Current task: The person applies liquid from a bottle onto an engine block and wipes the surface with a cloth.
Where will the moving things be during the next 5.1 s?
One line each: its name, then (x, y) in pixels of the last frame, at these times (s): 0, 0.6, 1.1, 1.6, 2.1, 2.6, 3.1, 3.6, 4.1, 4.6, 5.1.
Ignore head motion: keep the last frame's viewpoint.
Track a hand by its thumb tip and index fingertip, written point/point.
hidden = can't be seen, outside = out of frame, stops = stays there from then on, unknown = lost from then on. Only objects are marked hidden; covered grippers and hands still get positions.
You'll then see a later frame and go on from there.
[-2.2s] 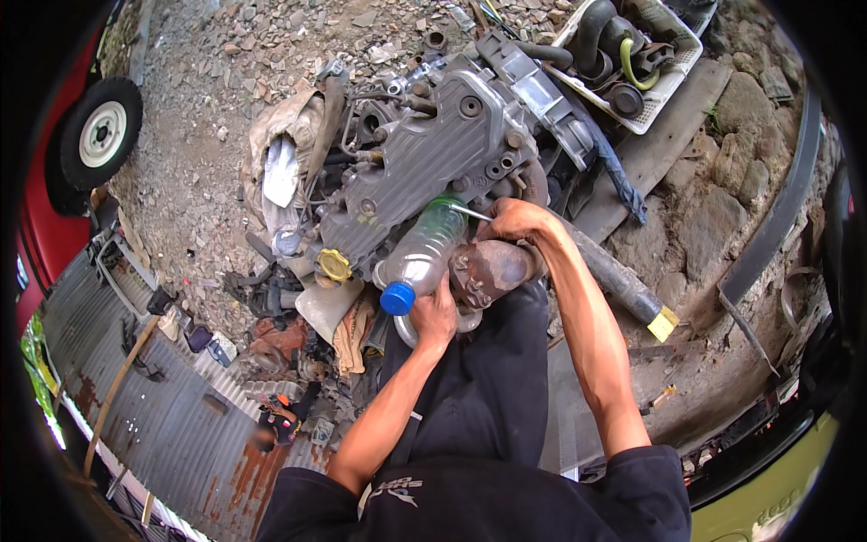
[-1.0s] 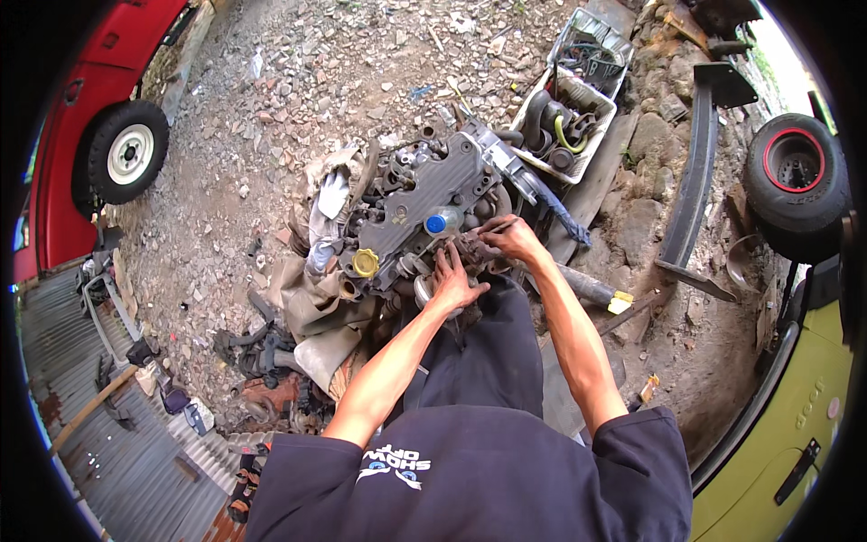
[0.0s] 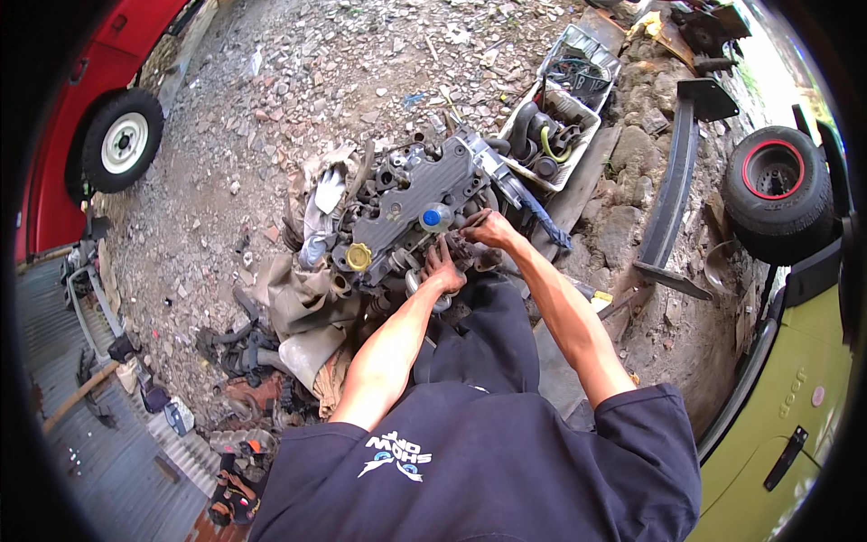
thin metal wrench: (475, 220) (478, 221) (502, 212) (497, 230) (491, 225) (481, 230) (473, 220) (469, 219) (485, 210) (475, 212) (486, 216)
left hand: (465, 279)/(437, 236) (462, 281)/(432, 235) (457, 282)/(432, 237) (458, 282)/(430, 233) (458, 282)/(428, 234) (461, 277)/(431, 232) (452, 274)/(434, 249) (444, 277)/(426, 249) (447, 284)/(430, 256) (448, 286)/(430, 256) (468, 281)/(428, 247)
right hand: (468, 231)/(468, 228) (469, 231)/(467, 226) (485, 220)/(485, 220) (481, 237)/(480, 238) (476, 239)/(474, 238) (472, 238)/(472, 234) (466, 232)/(463, 229) (456, 231)/(456, 224) (469, 223)/(469, 225) stops

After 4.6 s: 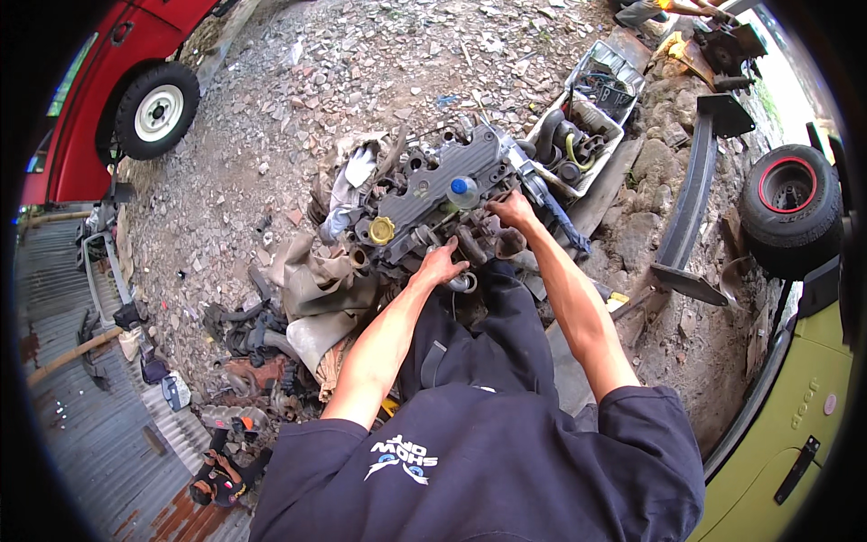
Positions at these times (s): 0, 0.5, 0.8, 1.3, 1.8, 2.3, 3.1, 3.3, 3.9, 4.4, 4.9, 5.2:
thin metal wrench: (501, 198) (512, 203) (504, 204) (508, 206) (516, 212) (507, 202) (503, 198) (504, 196) (504, 202) (507, 199) (522, 206) (534, 221)
left hand: (468, 266)/(454, 237) (489, 263)/(453, 228) (501, 261)/(453, 229) (487, 254)/(457, 223) stops
right hand: (491, 207)/(494, 207) (497, 207)/(498, 208) (489, 213)/(491, 212) (491, 209)/(502, 211) (499, 211)/(497, 212) (495, 211)/(492, 211) (490, 213)/(486, 211) (492, 210)/(490, 209) (491, 210)/(488, 209) (492, 214)/(490, 213) (504, 211)/(502, 212) (515, 223)/(511, 224)

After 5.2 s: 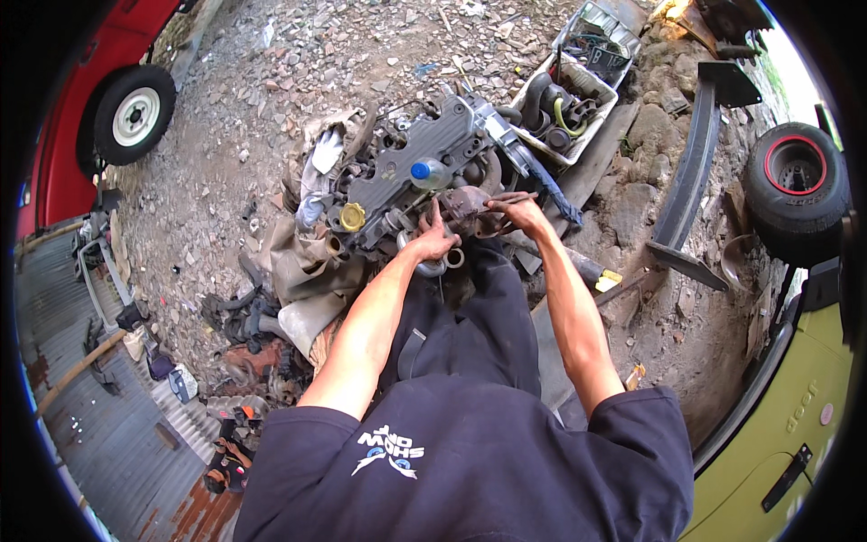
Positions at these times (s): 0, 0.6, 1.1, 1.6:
clear plastic bottle with blue cap: (429, 173) (429, 173) (433, 171) (419, 219)
thin metal wrench: (512, 199) (512, 242) (526, 238) (513, 249)
left hand: (458, 240)/(430, 200) (451, 215)/(405, 196) (447, 186)/(427, 153) (404, 236)/(415, 202)
right hand: (490, 203)/(488, 204) (499, 237)/(500, 233) (513, 225)/(509, 222) (505, 234)/(502, 227)

